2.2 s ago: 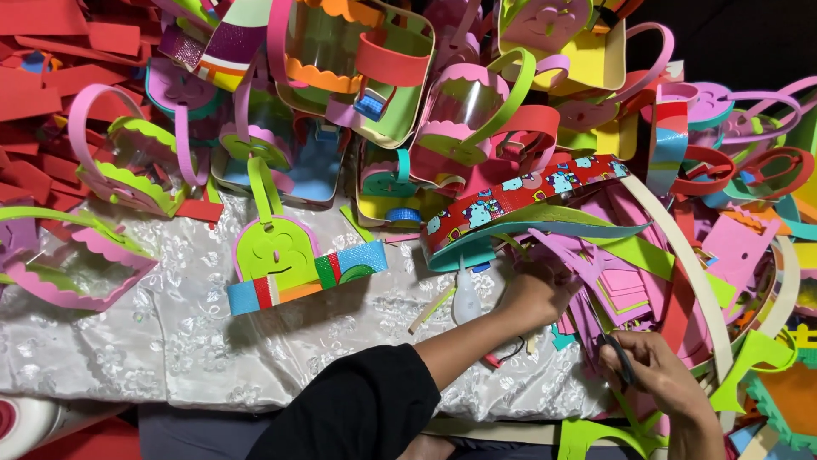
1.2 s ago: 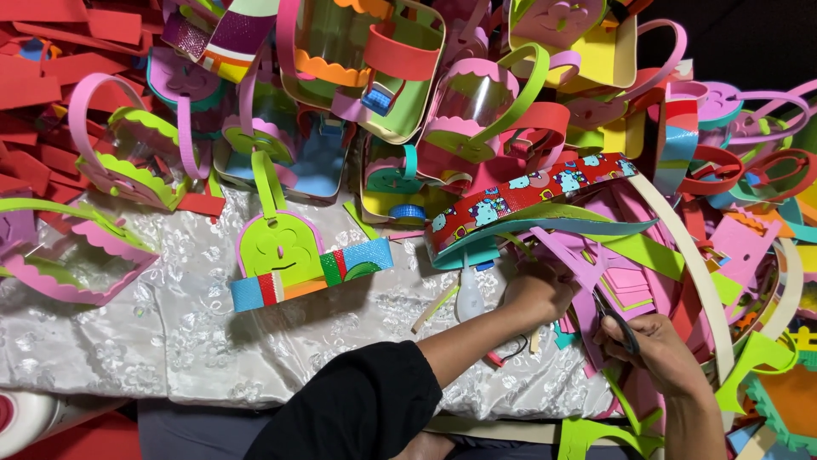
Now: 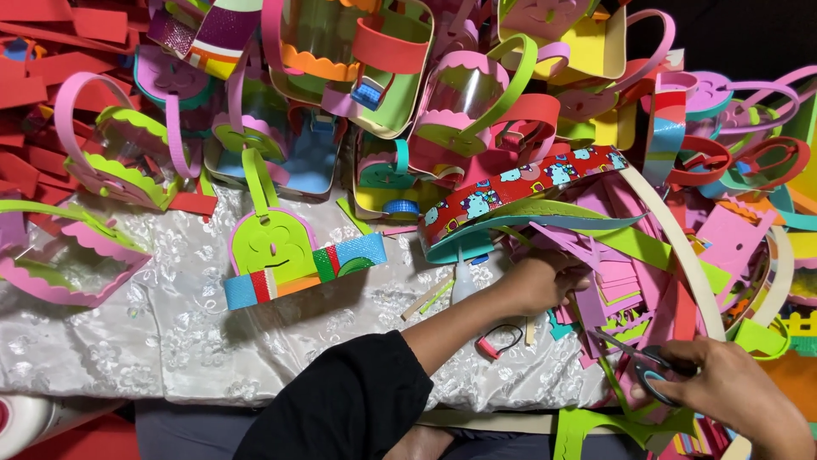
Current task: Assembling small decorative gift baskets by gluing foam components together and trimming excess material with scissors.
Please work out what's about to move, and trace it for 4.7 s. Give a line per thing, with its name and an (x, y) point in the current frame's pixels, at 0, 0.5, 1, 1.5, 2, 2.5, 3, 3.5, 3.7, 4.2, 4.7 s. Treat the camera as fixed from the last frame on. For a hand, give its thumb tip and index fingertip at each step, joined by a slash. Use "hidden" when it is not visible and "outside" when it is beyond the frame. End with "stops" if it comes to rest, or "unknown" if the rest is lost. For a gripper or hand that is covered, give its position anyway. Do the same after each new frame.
black-handled scissors: (642, 362) (633, 346) (627, 343) (624, 343) (629, 357) (405, 245) (362, 279) (347, 274) (354, 267) (384, 240) (412, 216)
short lilac foam strip: (590, 308) (587, 309) (587, 309) (589, 300) (546, 329) (317, 419) outside outside (8, 400) (175, 439) (379, 261)
orange-lined tray basket with green handle: (294, 256) (294, 256) (294, 256) (294, 256) (294, 256) (294, 256) (254, 264) (280, 255) (279, 254) (233, 262) (233, 262)
left hand: (577, 286)/(586, 283) (579, 277)/(594, 273) (582, 281)/(589, 279) (576, 283)/(597, 269) (548, 313)/(547, 312) (335, 397)/(354, 401) (63, 444)/outside outside outside (166, 406)/(182, 412) (380, 254)/(390, 227)
right hand: (656, 383)/(651, 367) (643, 367)/(643, 342) (639, 351)/(636, 330) (636, 361)/(632, 345) (618, 389)/(626, 387) (380, 277)/(370, 220) (342, 294)/(345, 260) (388, 260)/(358, 255) (369, 255)/(349, 248) (353, 264)/(360, 218) (392, 239)/(392, 226)

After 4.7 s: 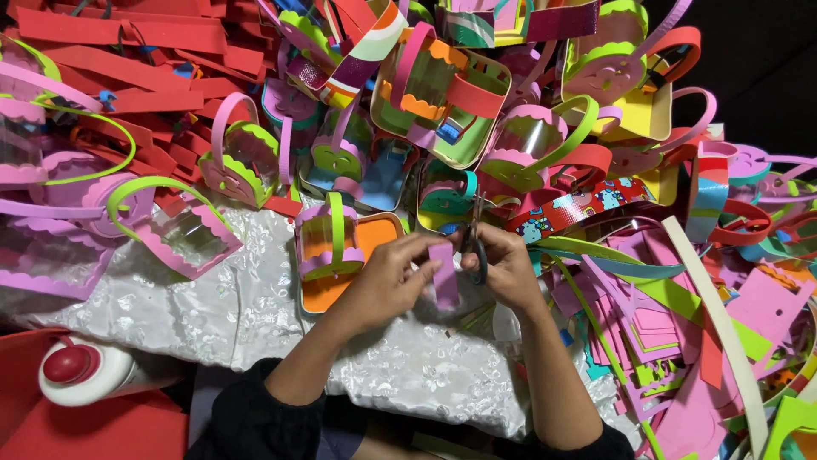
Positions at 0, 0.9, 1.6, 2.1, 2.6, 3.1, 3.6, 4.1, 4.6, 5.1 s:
black-handled scissors: (474, 240) (455, 257) (449, 272) (450, 273) (451, 273) (452, 273) (451, 275) stops
short lilac foam strip: (443, 273) (400, 206) (399, 206) (401, 206) (402, 206) (402, 207) (402, 208) (403, 209) (404, 208) (386, 200)
left hand: (446, 267)/(455, 246) (404, 217)/(402, 205) (399, 218)/(392, 194) (400, 221)/(392, 195) (402, 221)/(393, 195) (406, 224)/(395, 192) (407, 226)/(396, 193) (406, 226)/(396, 195) (407, 227)/(395, 194) (389, 215)/(388, 196)
right hand: (454, 257)/(453, 247) (446, 284)/(444, 278) (433, 294)/(443, 289) (429, 294)/(444, 291) (431, 292)/(443, 292) (434, 293)/(443, 291) (434, 291)/(439, 289) (432, 293)/(439, 290) (432, 297)/(440, 291) (430, 299)/(433, 290)

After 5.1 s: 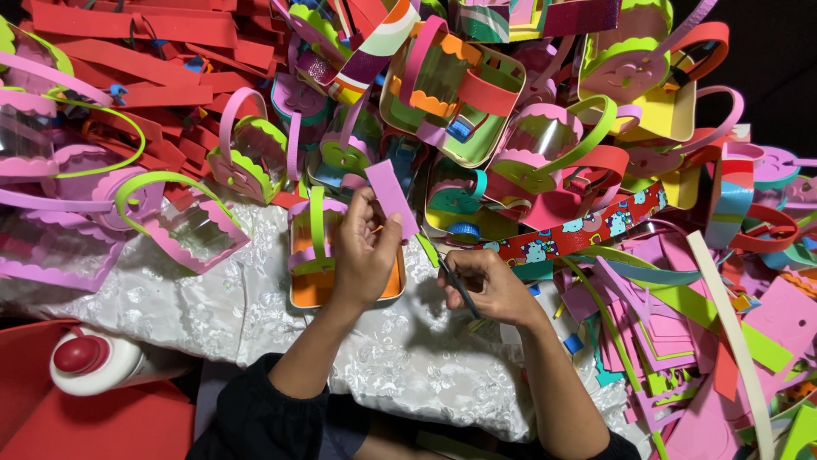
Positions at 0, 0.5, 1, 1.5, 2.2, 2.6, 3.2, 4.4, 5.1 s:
black-handled scissors: (453, 279) (544, 233) (542, 226) (547, 237) (538, 243) (535, 233) (538, 252) (564, 241) (570, 223)
short lilac foam strip: (392, 199) (438, 280) stops
green-lined tray basket with orange-trimmed cup: (453, 95) (453, 95) (464, 95) (476, 171) (472, 181) (453, 207) (482, 197) (497, 185) (492, 163)
left hand: (396, 214)/(395, 194) (416, 190)/(422, 149) (417, 133)/(419, 121) (411, 148)/(441, 147) (406, 180)/(432, 170) (392, 188)/(418, 190) (417, 184)/(415, 148) (426, 185)/(428, 206) (412, 171)/(388, 138)
right hand: (436, 300)/(439, 290) (508, 230)/(516, 217) (513, 221)/(524, 207) (527, 244)/(524, 218) (516, 255)/(503, 247) (506, 241)/(500, 229) (517, 225)/(510, 237) (551, 225)/(531, 245) (534, 222)/(533, 219)

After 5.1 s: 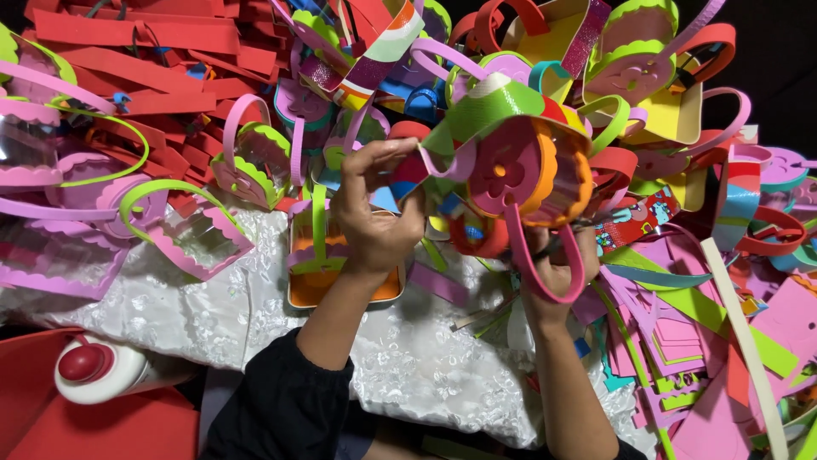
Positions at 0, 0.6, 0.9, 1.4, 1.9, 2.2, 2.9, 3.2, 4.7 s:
black-handled scissors: (577, 226) (560, 258) (546, 247) (556, 254) (635, 271) (599, 241) (603, 248) (607, 253) (657, 230)
green-lined tray basket with orange-trimmed cup: (498, 166) (494, 188) (493, 192) (495, 202) (468, 179) (477, 182) (520, 189) (515, 184) (538, 227)
left hand: (418, 175)/(395, 142) (451, 208)/(459, 199) (455, 223)/(474, 218) (478, 251)/(483, 219) (418, 175)/(417, 153) (402, 147)/(416, 136) (441, 193)/(434, 242) (468, 221)/(462, 235) (477, 223)/(478, 171)
right hand: (541, 225)/(539, 222) (514, 235)/(548, 230) (491, 227)/(528, 214) (500, 242)/(533, 228) (593, 261)/(605, 231) (563, 236)/(576, 213) (557, 255)/(590, 202) (600, 249)/(598, 222) (628, 212)/(625, 206)

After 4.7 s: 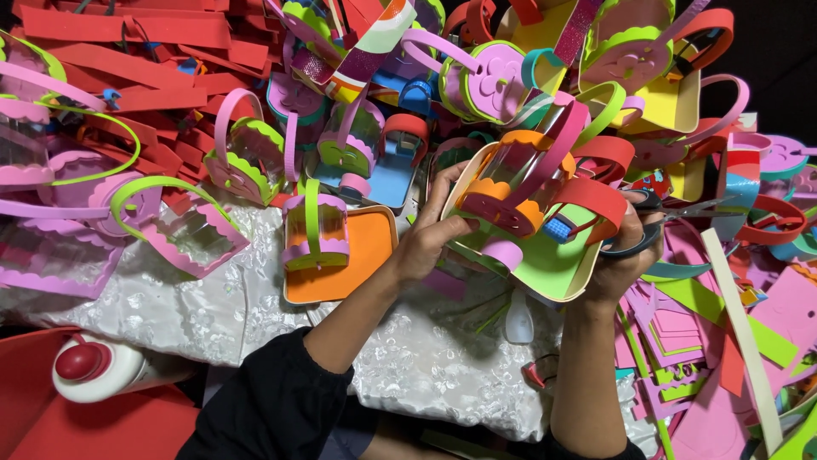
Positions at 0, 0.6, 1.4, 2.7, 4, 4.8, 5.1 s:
black-handled scissors: (648, 217) (646, 217) (659, 231) (498, 271) (529, 270) (518, 245) (513, 250)
green-lined tray basket with orange-trimmed cup: (530, 217) (524, 214) (516, 198) (523, 187) (477, 159) (489, 154) (480, 156)
left hand: (469, 215)/(469, 162) (460, 230)/(471, 159) (433, 214)/(442, 147) (464, 201)/(450, 137) (441, 189)/(406, 158) (436, 206)/(433, 218) (486, 221)/(497, 185)
right hand: (620, 200)/(617, 194) (613, 201)/(612, 194) (630, 201)/(640, 203) (486, 234)/(501, 247) (487, 237)/(535, 237) (502, 227)/(515, 227) (500, 228)/(509, 229)

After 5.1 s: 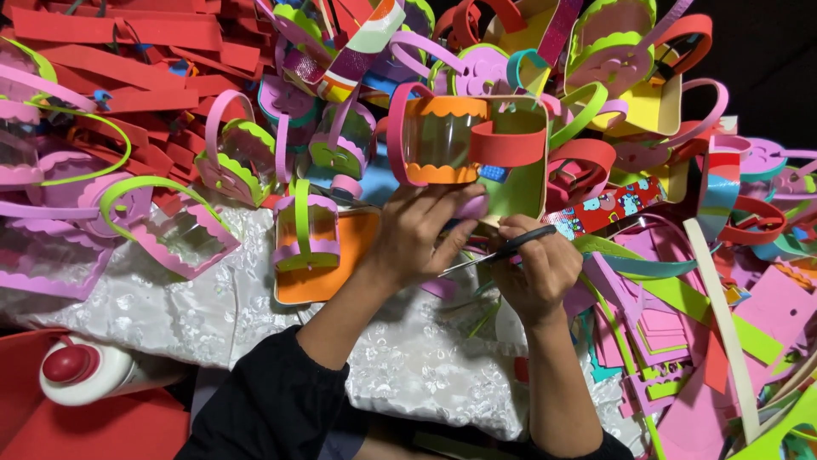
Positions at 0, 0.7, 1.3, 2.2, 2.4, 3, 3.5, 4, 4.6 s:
black-handled scissors: (503, 252) (532, 243) (531, 243) (539, 239) (537, 237) (522, 243) (526, 241) (553, 233) (559, 245)
green-lined tray basket with orange-trimmed cup: (470, 160) (475, 170) (490, 173) (501, 171) (472, 181) (456, 176) (459, 171) (489, 159) (502, 162)
left hand: (476, 223)/(487, 187) (463, 235)/(457, 223) (464, 247)/(464, 245) (467, 248)/(472, 263) (468, 244)/(466, 252) (479, 219)/(468, 234) (462, 220)/(474, 221) (464, 246)/(470, 232) (442, 201)/(410, 159)
right hand: (490, 230)/(499, 231) (509, 226)/(539, 220) (505, 218)/(541, 222) (517, 221)/(551, 217) (503, 222)/(537, 208) (493, 229)/(524, 217) (494, 224)/(526, 216) (508, 216)/(539, 203) (524, 228)/(538, 208)

